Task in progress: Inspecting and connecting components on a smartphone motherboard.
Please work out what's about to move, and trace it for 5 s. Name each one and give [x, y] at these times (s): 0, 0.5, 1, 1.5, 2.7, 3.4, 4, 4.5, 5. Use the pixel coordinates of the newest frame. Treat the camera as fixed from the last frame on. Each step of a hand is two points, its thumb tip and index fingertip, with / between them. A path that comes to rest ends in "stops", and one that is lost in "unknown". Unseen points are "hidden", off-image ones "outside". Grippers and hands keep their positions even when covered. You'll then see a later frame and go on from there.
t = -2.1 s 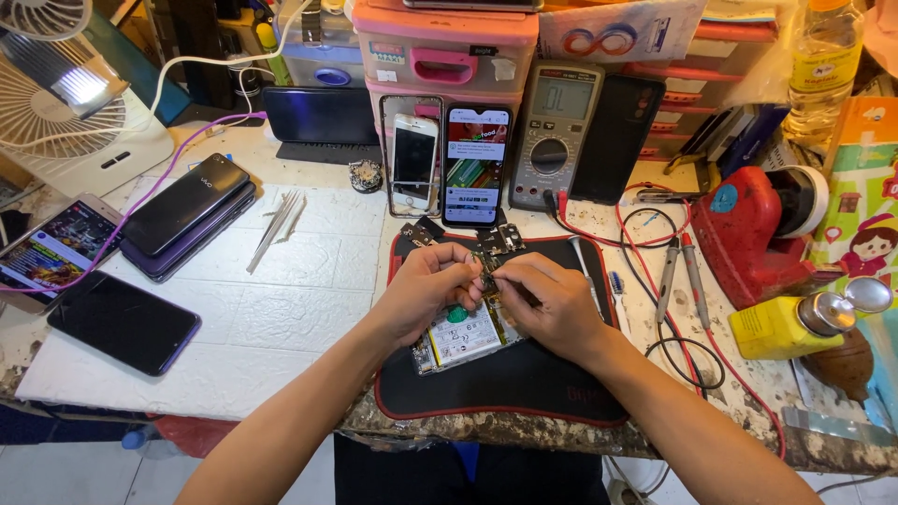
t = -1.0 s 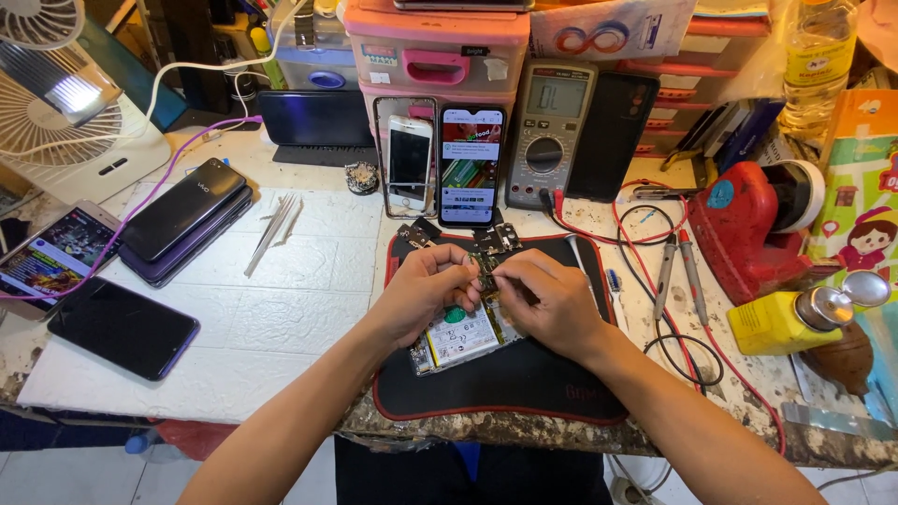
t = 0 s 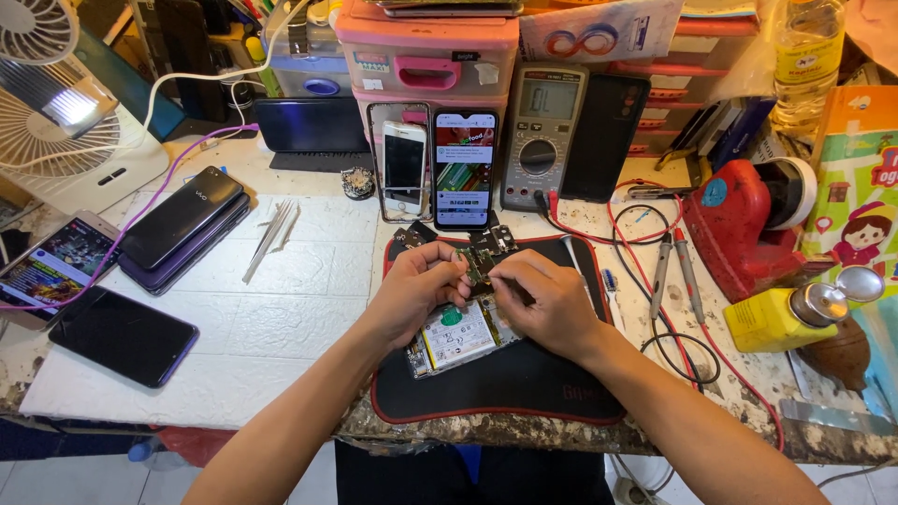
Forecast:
small green phone motherboard: [477, 265] [476, 266] [475, 266] [475, 266] [475, 265] [454, 236] [450, 236] [452, 240] [497, 233]
left hand: [463, 269]/[470, 269] [462, 269]/[470, 268] [460, 267]/[470, 267] [461, 267]/[469, 267] [459, 265]/[466, 267] [428, 248]/[436, 247] [423, 245]/[431, 243] [425, 246]/[432, 244] [462, 236]/[472, 238]
right hand: [489, 276]/[489, 277] [491, 276]/[489, 278] [492, 276]/[489, 279] [492, 275]/[490, 279] [492, 277]/[489, 280] [498, 270]/[500, 270] [491, 267]/[493, 266] [517, 252]/[520, 253] [512, 263]/[527, 204]

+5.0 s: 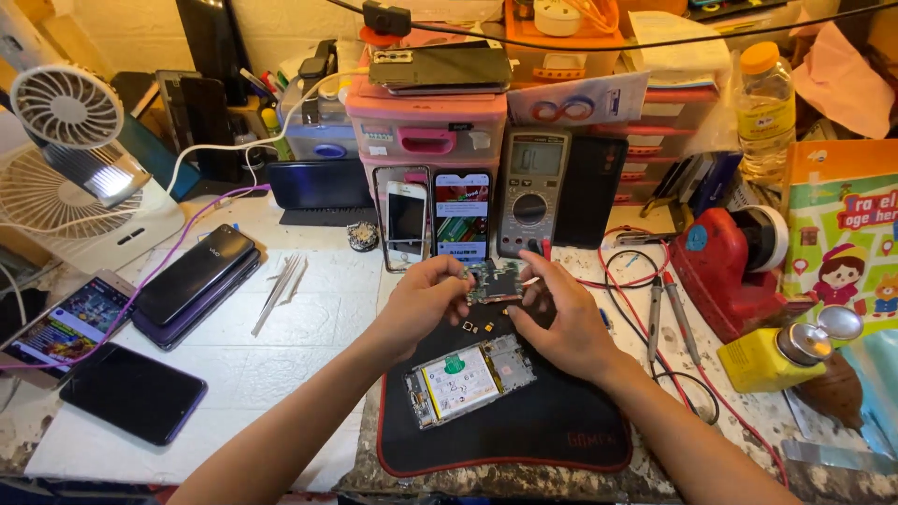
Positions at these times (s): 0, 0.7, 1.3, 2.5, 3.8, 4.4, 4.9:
small green phone motherboard: [495, 281] [501, 289] [504, 293] stops
left hand: [462, 284]/[472, 286] [471, 292]/[481, 290] [481, 302]/[479, 272] [486, 316]/[489, 274] [488, 300]/[488, 276] stops
right hand: [511, 309]/[522, 253] [514, 317]/[524, 262] [518, 319]/[522, 274] stops

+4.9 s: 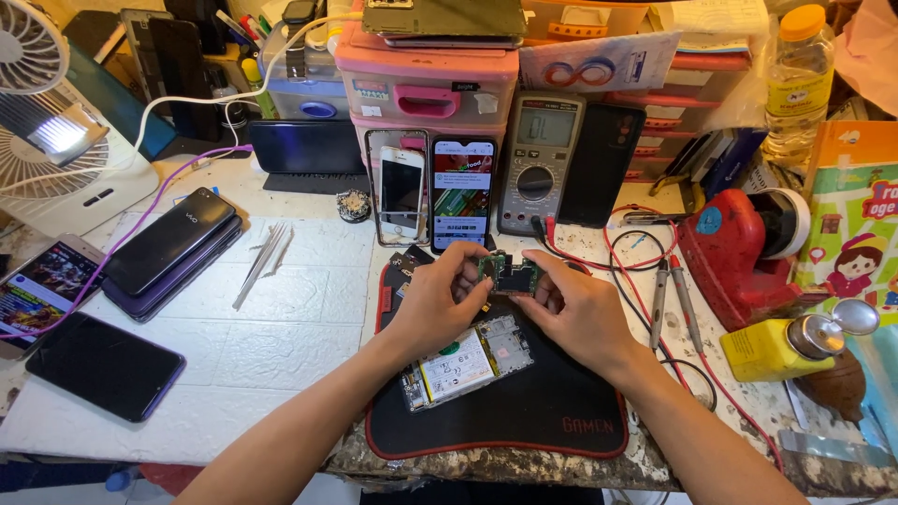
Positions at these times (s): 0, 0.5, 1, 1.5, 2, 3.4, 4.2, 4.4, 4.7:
small green phone motherboard: [508, 275] [508, 276] [507, 275] [496, 277] [384, 322] [325, 303] [329, 303] [330, 296] hidden
left hand: [487, 286]/[488, 259] [487, 286]/[488, 260] [480, 277]/[486, 260] [470, 257]/[475, 258] [386, 281]/[390, 297] [351, 268]/[342, 276] [357, 277]/[342, 275] [357, 262]/[345, 257] [352, 253]/[348, 242]
right hand: [523, 299]/[526, 252] [522, 302]/[525, 255] [520, 301]/[524, 254] [514, 304]/[519, 252] [513, 302]/[501, 287] [511, 310]/[503, 304] stops

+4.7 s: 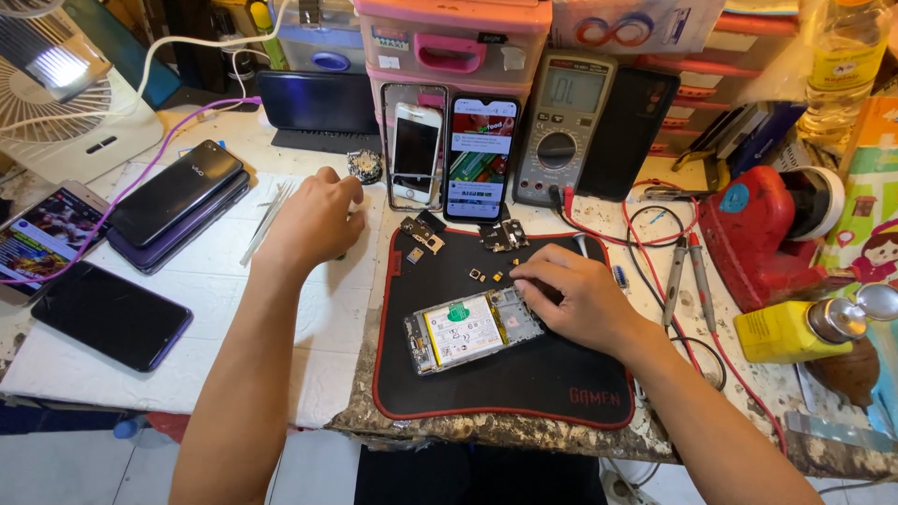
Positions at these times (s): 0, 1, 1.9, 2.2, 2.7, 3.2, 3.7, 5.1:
small green phone motherboard: hidden hidden [322, 227] [327, 235] [315, 240] [437, 227] [527, 273] [556, 263]
opened phone chassis with white battery: [473, 330] [480, 329] [481, 335] [474, 337] [469, 334] [471, 338] [495, 349] [483, 336]
left hand: [359, 215]/[355, 204] [352, 224]/[356, 207] [421, 232]/[424, 236] [328, 243]/[327, 210] [328, 273]/[319, 224] [443, 267]/[433, 190] [534, 305]/[520, 246] [513, 315]/[500, 288]
right hand: [520, 280]/[512, 273] [523, 354]/[501, 288] [522, 361]/[490, 300] [517, 366]/[486, 301] [518, 353]/[489, 296] [525, 291]/[508, 274] [519, 297]/[509, 256] [536, 278]/[526, 266]

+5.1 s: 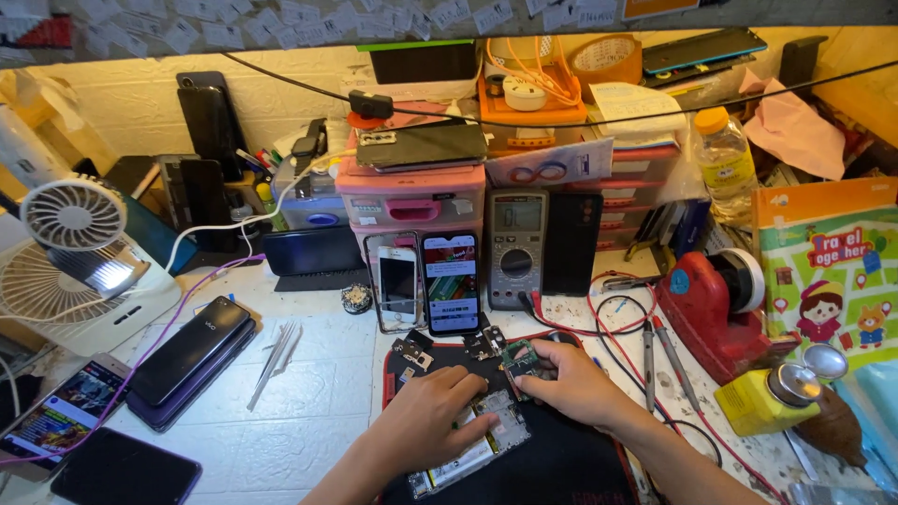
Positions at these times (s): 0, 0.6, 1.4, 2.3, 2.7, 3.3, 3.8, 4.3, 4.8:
small green phone motherboard: [526, 365] [524, 367] [524, 365] [505, 366] [492, 375] [492, 352] stops
opened phone chassis with white battery: [470, 446] [470, 442] [479, 434] [457, 429] [451, 426] [463, 421] [464, 421] [481, 445] [488, 450]
left hand: [497, 420]/[484, 394] [498, 421]/[492, 392] [497, 466]/[494, 385] [466, 404]/[466, 365] [460, 393]/[466, 377] [473, 393]/[477, 376] [475, 395]/[478, 378] [486, 415]/[489, 396] [478, 412]/[486, 398]
right hand: [514, 380]/[505, 369] [514, 384]/[505, 376] [513, 381]/[510, 377] [507, 382]/[495, 375] [500, 395]/[492, 377] [505, 369]/[506, 322] [508, 366]/[514, 316] [516, 358]/[523, 322] [513, 360]/[516, 335]

